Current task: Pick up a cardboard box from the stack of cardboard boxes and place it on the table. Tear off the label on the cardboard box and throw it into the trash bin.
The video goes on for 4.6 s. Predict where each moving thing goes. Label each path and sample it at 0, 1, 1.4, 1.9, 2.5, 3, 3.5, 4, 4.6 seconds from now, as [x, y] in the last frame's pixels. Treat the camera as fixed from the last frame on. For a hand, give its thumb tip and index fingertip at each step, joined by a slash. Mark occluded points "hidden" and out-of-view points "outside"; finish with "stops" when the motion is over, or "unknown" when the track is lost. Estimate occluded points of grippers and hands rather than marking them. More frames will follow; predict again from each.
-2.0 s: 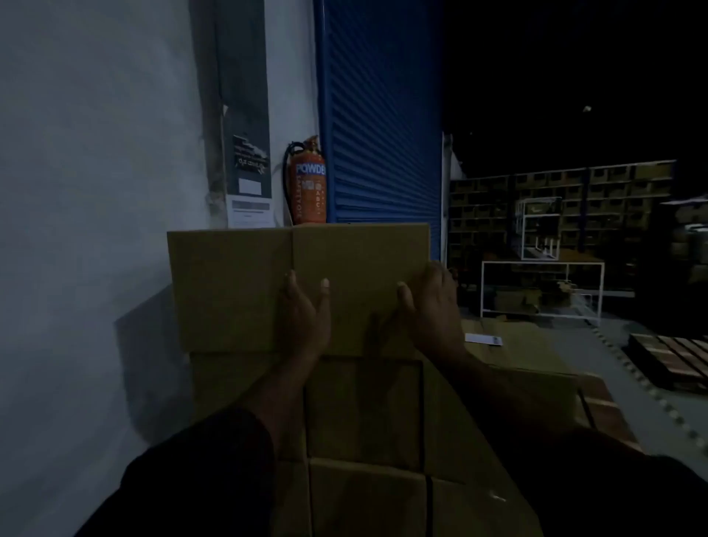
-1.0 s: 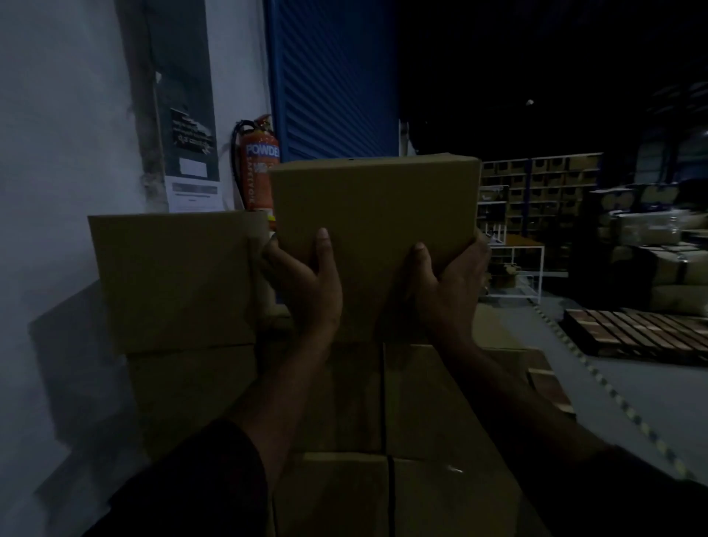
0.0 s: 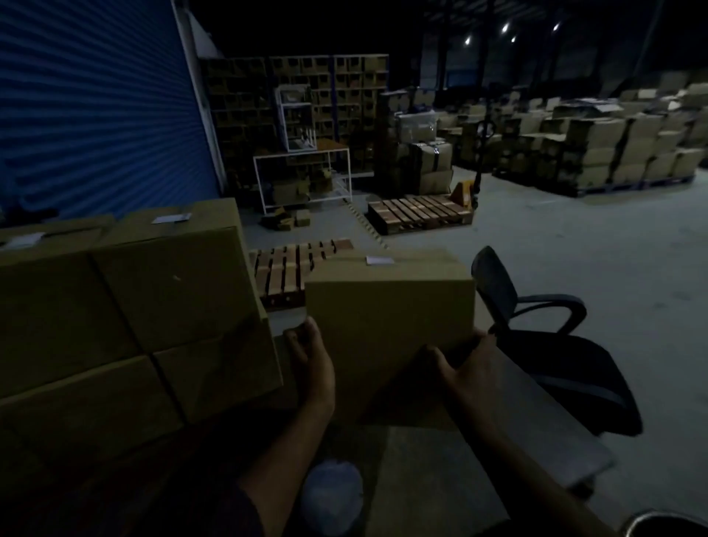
cardboard box: [392, 335] [371, 386] [385, 384] [394, 386] [394, 388] [396, 387] [383, 386] stops
white barcode label: [379, 260] [365, 360] [380, 366] [381, 371] stops
left hand: [308, 316]/[292, 322] [328, 372]/[314, 359] [362, 393]/[329, 362] [363, 371]/[359, 354] [364, 367]/[356, 365] [354, 348]/[343, 345] [346, 371]/[320, 366] [359, 358]/[353, 353] [355, 352]/[337, 347]
right hand: [431, 342]/[461, 325] [420, 379]/[429, 371] [407, 365]/[410, 358] [386, 356]/[385, 351] [379, 356]/[377, 350] [395, 389]/[401, 376] [391, 368]/[388, 355] [382, 373]/[389, 366] [398, 384]/[409, 379]

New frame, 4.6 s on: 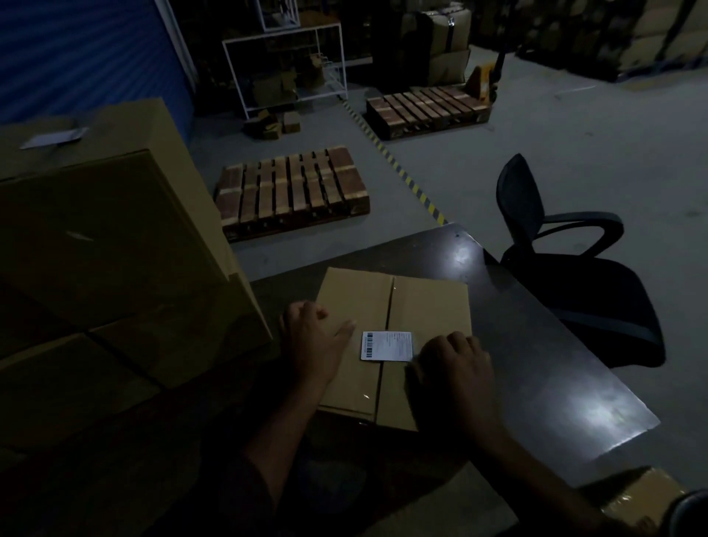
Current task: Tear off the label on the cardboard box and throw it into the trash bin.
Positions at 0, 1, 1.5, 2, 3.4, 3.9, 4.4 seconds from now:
cardboard box: [389, 363] [386, 372] [386, 373] [385, 373] [381, 373] stops
left hand: [352, 316]/[328, 310] [359, 334]/[353, 324] [359, 330]/[354, 330] [357, 329]/[352, 332] [354, 344]/[330, 319] [367, 335]/[353, 320] [364, 333]/[351, 321]
right hand: [409, 365]/[423, 357] [399, 355]/[407, 331] [390, 348]/[397, 325] [393, 343]/[396, 325] [398, 333]/[399, 318] [387, 338]/[398, 323] [389, 334]/[397, 325]

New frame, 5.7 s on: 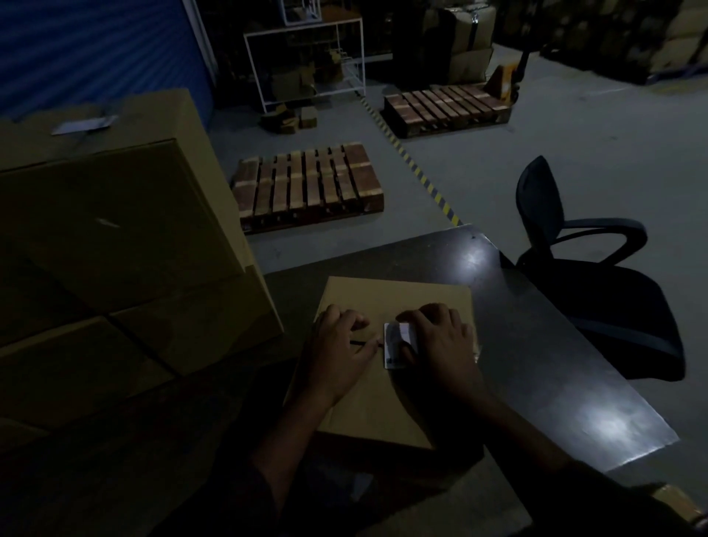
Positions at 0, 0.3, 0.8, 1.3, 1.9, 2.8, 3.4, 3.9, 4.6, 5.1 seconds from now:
cardboard box: [391, 372] [390, 373] [388, 364] [407, 377] stops
white barcode label: [399, 344] [400, 345] [401, 338] [403, 333] [403, 335] [413, 341] [411, 341] [412, 341] [409, 339] [441, 321]
left hand: [379, 332]/[366, 321] [376, 328]/[351, 306] [353, 337]/[327, 318] [386, 356]/[371, 327] [396, 338]/[387, 325] [395, 339]/[385, 325] [394, 337]/[384, 325] [393, 338]/[384, 325] [383, 341]/[371, 302] [388, 339]/[383, 314]
right hand: [399, 341]/[402, 321] [411, 349]/[415, 337] [434, 366]/[429, 331] [414, 336]/[423, 329] [410, 342]/[421, 329] [426, 354]/[439, 337] [425, 346]/[441, 335] [422, 347]/[438, 339] [427, 336]/[429, 337] [460, 327]/[458, 321]

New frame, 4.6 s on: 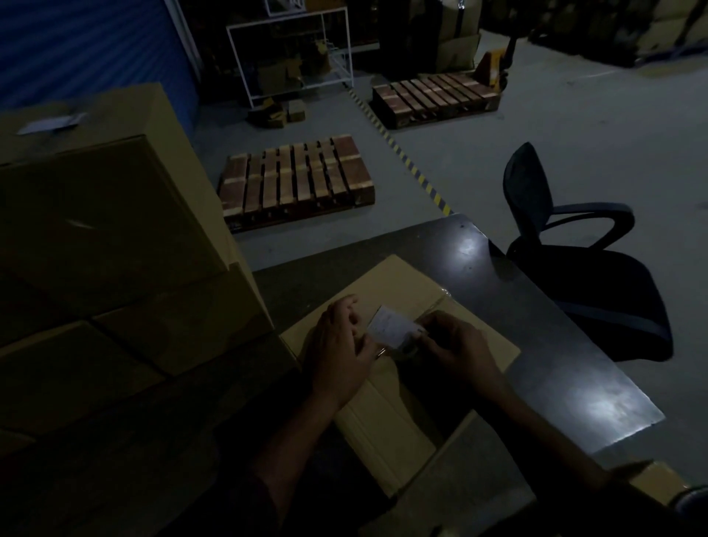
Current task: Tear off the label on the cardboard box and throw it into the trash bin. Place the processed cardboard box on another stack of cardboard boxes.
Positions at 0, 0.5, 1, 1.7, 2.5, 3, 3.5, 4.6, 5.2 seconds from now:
cardboard box: [396, 371] [396, 371] [374, 367] [374, 367] [374, 367] [374, 367] [393, 364] [415, 320] [464, 231]
white barcode label: [394, 330] [425, 311] [553, 378] outside hidden hidden hidden hidden hidden
left hand: [369, 333]/[356, 295] [374, 331]/[368, 306] [525, 364]/[511, 326] outside outside [523, 347]/[528, 339] [366, 352]/[363, 335] [376, 315]/[348, 302] [458, 246]/[418, 212]
right hand: [412, 326]/[414, 328] [444, 316]/[442, 310] [575, 403]/[591, 390] outside outside [524, 344]/[521, 344] [391, 357]/[380, 326] [465, 302]/[481, 284] [512, 220]/[513, 207]

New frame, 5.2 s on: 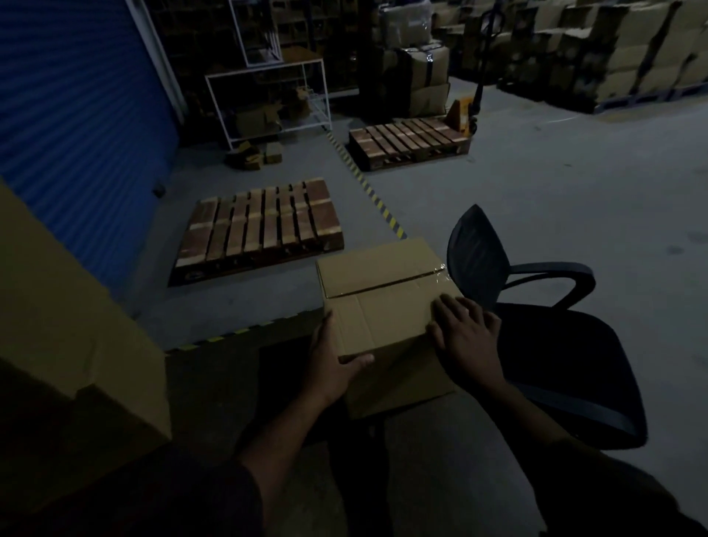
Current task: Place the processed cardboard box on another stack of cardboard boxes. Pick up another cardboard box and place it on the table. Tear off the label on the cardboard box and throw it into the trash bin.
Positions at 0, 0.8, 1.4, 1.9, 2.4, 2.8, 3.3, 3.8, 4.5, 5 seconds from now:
cardboard box: [389, 321] [397, 300] [353, 343] stops
cardboard box: [50, 304] [50, 304] [50, 304] [1, 305] [37, 297] [131, 315] [298, 390] [312, 480] [328, 476] [342, 488]
white barcode label: outside outside outside outside outside outside [137, 397] [239, 521] [266, 519] [272, 517]
left hand: [373, 350]/[331, 304] [357, 317]/[334, 288] [28, 309]/outside outside outside outside outside outside outside/[260, 525] outside
right hand: [432, 319]/[438, 300] [398, 308]/[401, 291] [57, 318]/[72, 286] outside outside outside/[13, 266] [319, 503]/[337, 441] outside outside/[288, 520] [280, 520]/[294, 502]

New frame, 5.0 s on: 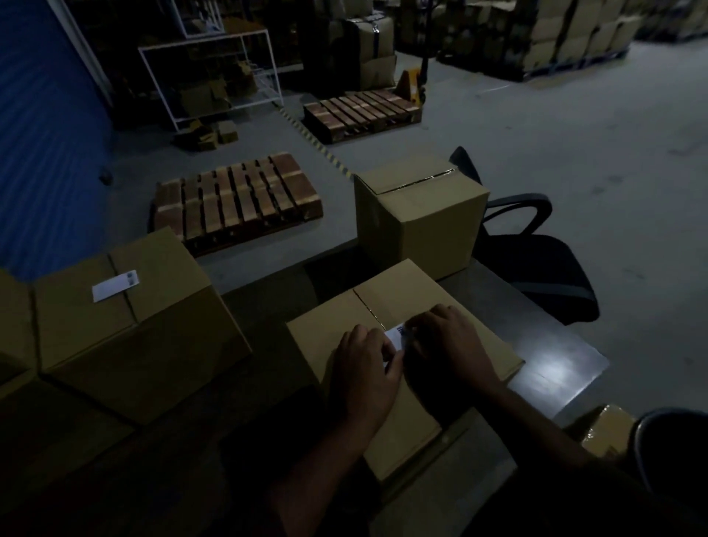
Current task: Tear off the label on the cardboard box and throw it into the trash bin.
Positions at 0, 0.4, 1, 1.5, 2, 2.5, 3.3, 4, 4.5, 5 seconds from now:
cardboard box: [400, 365] [398, 368] [404, 367] [406, 364] [396, 365] [420, 348] [410, 354] [410, 353] [411, 355] [419, 357]
white barcode label: [396, 339] [400, 339] [392, 344] [387, 347] [388, 343] [396, 329] [384, 325] [383, 325] [378, 331] [379, 330]
left hand: [400, 348]/[392, 350] [402, 350]/[392, 351] [401, 346]/[386, 336] [398, 344]/[383, 330] [378, 362]/[323, 352] [371, 313]/[357, 281] [357, 316]/[353, 310] [359, 316]/[355, 315] [359, 316]/[355, 311] [352, 318]/[357, 312]
right hand: [408, 332]/[411, 324] [415, 335]/[430, 345] [414, 333]/[422, 328] [407, 339]/[412, 325] [413, 324]/[426, 309] [444, 370]/[445, 350] [384, 324]/[385, 306] [380, 323]/[381, 307] [377, 330]/[371, 316] [387, 331]/[384, 321]

